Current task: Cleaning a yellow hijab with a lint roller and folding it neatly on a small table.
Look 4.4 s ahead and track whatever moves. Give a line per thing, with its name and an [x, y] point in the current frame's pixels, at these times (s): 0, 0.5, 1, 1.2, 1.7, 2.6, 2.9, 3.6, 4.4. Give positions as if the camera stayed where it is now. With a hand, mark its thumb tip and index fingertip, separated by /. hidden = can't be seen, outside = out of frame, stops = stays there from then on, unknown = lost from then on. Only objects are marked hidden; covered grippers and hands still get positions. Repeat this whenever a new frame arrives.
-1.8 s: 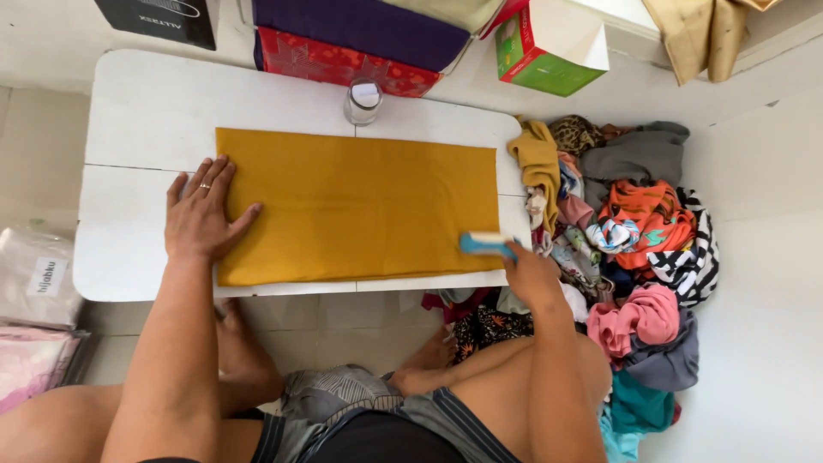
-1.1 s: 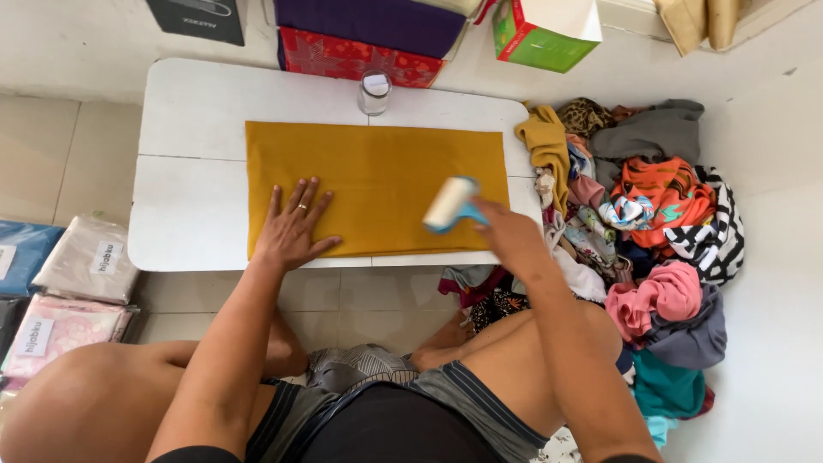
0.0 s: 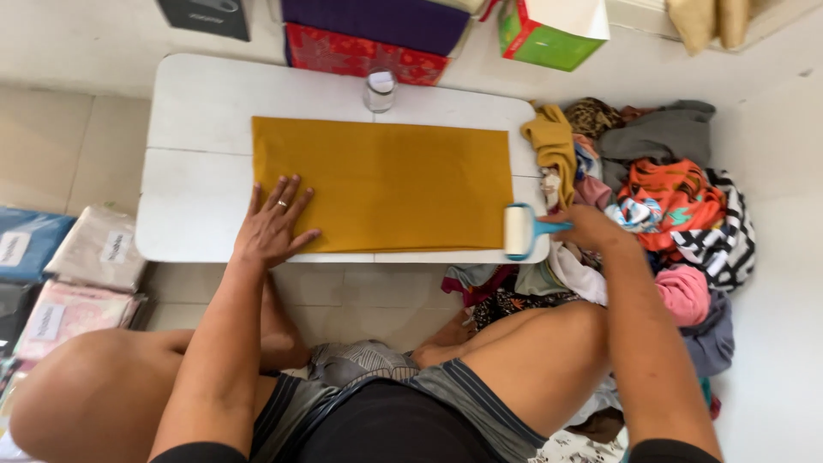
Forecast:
blue-handled lint roller: [527, 230] [420, 224] [333, 225] [270, 220] [268, 215] [258, 165] [246, 164] [248, 134] [496, 170]
left hand: [318, 231]/[307, 190] [243, 195]/[224, 172] [231, 180]/[217, 168] [229, 178]/[218, 168] [232, 176]/[216, 167] [221, 178]/[214, 169] [218, 179]/[214, 170] [219, 180]/[207, 168] [327, 188]/[308, 151]
right hand: [550, 238]/[538, 222] [448, 230]/[434, 216] [350, 229]/[335, 217] [305, 229]/[289, 212] [302, 218]/[288, 201] [288, 168]/[276, 155] [277, 165]/[264, 151] [278, 131]/[260, 120] [525, 176]/[511, 160]

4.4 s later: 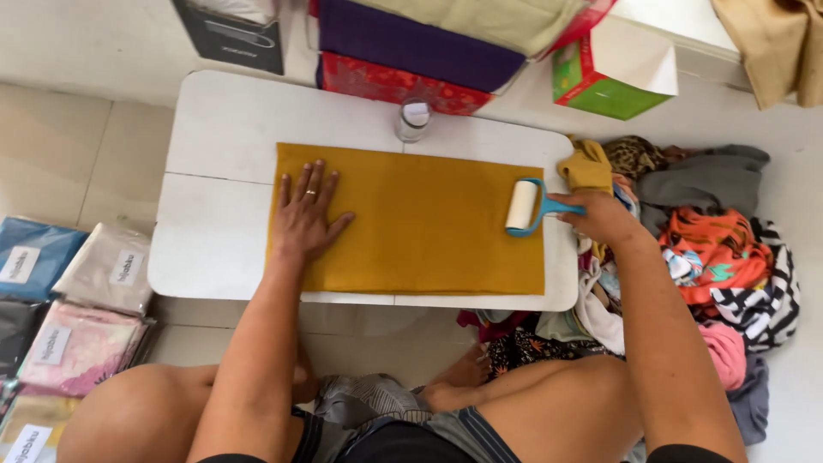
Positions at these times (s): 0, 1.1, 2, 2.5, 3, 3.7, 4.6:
blue-handled lint roller: [531, 206] [534, 219] [514, 285] [503, 268] [329, 266] [429, 204] [363, 163]
left hand: [351, 217]/[334, 175] [464, 283]/[460, 230] [408, 278]/[392, 234] [375, 265]/[353, 226] [272, 217]/[233, 193] [265, 220]/[275, 191] [256, 193]/[248, 151]
right hand: [563, 216]/[549, 196] [547, 239]/[548, 222] [552, 300]/[531, 281] [542, 285]/[519, 269] [366, 271]/[342, 257] [463, 213]/[440, 197] [400, 168]/[377, 156]

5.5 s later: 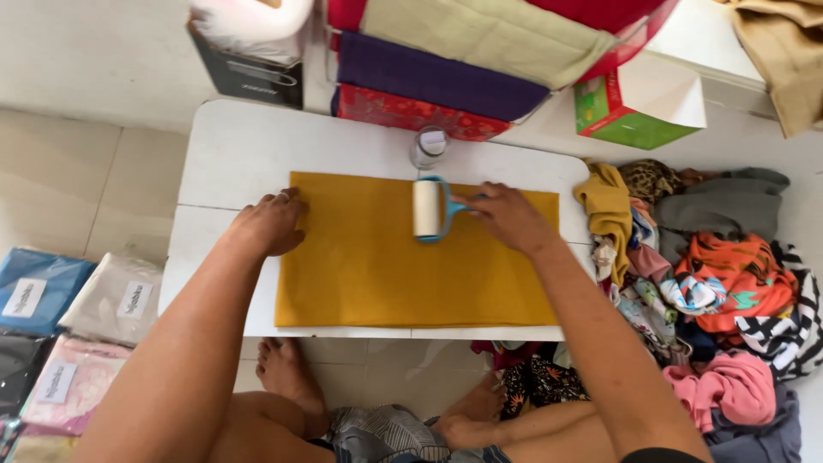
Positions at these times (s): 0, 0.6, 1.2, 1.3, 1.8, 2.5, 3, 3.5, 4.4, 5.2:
blue-handled lint roller: [435, 208] [557, 260] [551, 221] [556, 257] [564, 328] [485, 210] [467, 305] [439, 197] [400, 235] [389, 333]
left hand: [299, 235]/[300, 208] [309, 222]/[306, 196] [318, 229]/[318, 204] [317, 230]/[316, 206] [304, 253]/[305, 238] [278, 250]/[282, 232] [288, 251]/[292, 234] [293, 250]/[292, 231] [295, 250]/[292, 229] [292, 243]/[291, 224]
right hand: [475, 214]/[456, 200] [574, 280]/[573, 259] [564, 252]/[568, 230] [568, 288]/[572, 266] [580, 360]/[579, 334] [490, 236]/[500, 217] [477, 339]/[483, 314] [438, 224]/[453, 204] [406, 264]/[416, 242] [394, 372]/[404, 338]

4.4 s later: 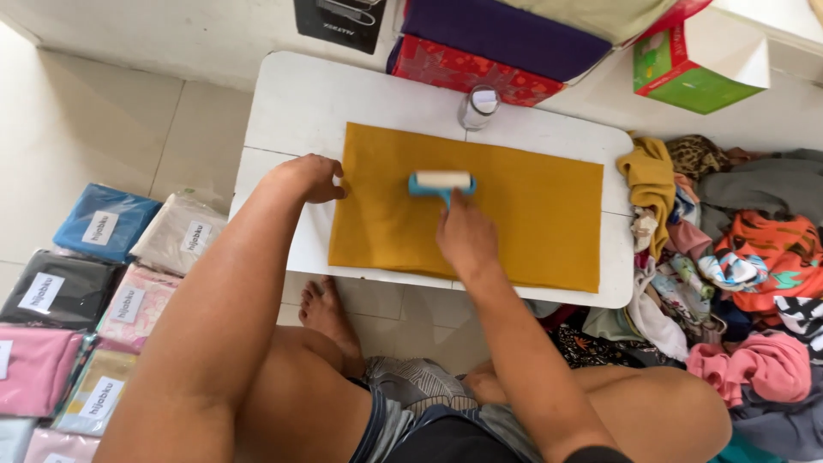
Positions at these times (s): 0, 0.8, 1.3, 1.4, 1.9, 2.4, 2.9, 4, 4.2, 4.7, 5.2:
blue-handled lint roller: [442, 185] [430, 275] [413, 138] [415, 137] [403, 257] [376, 121] [374, 252] [572, 160] [575, 191] [606, 281] [709, 35]
left hand: [340, 197]/[336, 178] [336, 190]/[334, 173] [323, 186]/[319, 168] [324, 184]/[320, 167] [324, 186]/[320, 169] [319, 188]/[314, 170] [332, 172]/[334, 142] [336, 220]/[344, 175] [337, 215]/[341, 176] [336, 197]/[333, 164] [390, 263]/[397, 230]
right hand: [447, 213]/[456, 194] [433, 309]/[442, 282] [409, 168]/[424, 149] [407, 167]/[425, 148] [406, 294]/[412, 266] [368, 156]/[385, 135] [375, 299]/[383, 263] [591, 192]/[595, 171] [597, 222]/[600, 199] [644, 305]/[642, 281] [754, 78]/[778, 41]

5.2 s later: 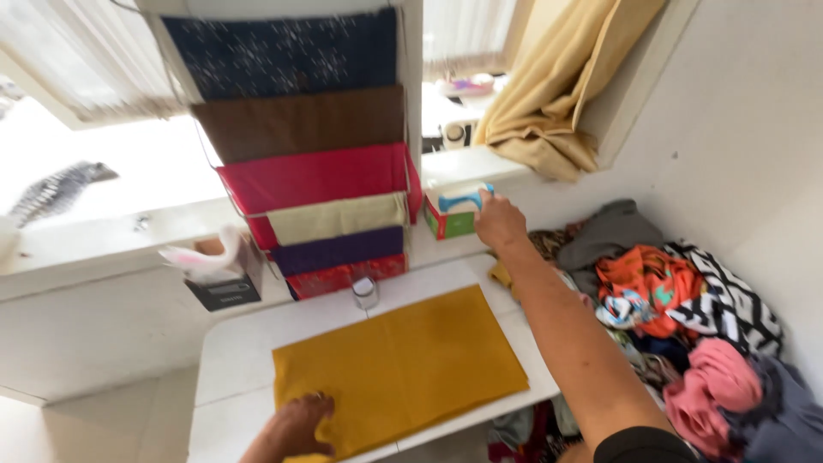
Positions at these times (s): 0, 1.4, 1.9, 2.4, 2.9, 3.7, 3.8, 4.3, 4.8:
mustard yellow hijab: [399, 368] [391, 362] [394, 371] [395, 369] [392, 372] [393, 360] [389, 363] [385, 396] [381, 386]
blue-handled lint roller: [465, 198] [490, 219] stops
left hand: [328, 448]/[330, 415] [306, 434]/[312, 425] [322, 429]/[307, 421] [308, 443]/[309, 423] [302, 447]/[304, 432] [260, 394]/[257, 388] [250, 386]/[250, 381] [276, 375]/[275, 373] [277, 365]/[269, 354]
right hand: [482, 213]/[483, 192] [507, 387]/[504, 385] [507, 376]/[503, 378] [509, 415]/[503, 390] [516, 403]/[512, 399] [547, 331]/[540, 320] [549, 318]/[541, 308] [473, 319]/[474, 318] [465, 309]/[466, 300]

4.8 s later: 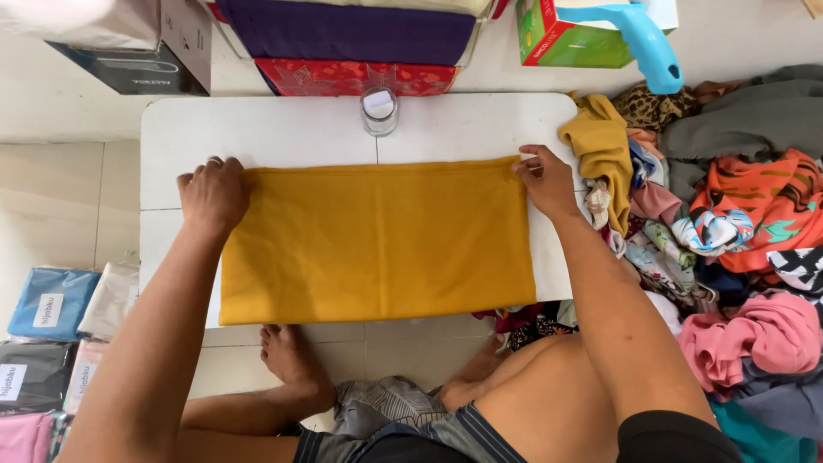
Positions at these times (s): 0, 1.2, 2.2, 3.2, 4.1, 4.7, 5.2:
blue-handled lint roller: [624, 24] [624, 24] [624, 24] [624, 24] [624, 24] [624, 24] outside
left hand: [245, 187]/[233, 169] [463, 194]/[456, 177] [367, 170]/[357, 170] [352, 255]/[323, 199] [329, 291]/[306, 235] [327, 223]/[319, 181] [327, 291]/[325, 253]
right hand: [515, 170]/[521, 155] [517, 176]/[520, 170] [517, 170]/[519, 165] [464, 242]/[472, 189] [480, 291]/[485, 238] [640, 139]/[695, 86] [647, 36]/outside

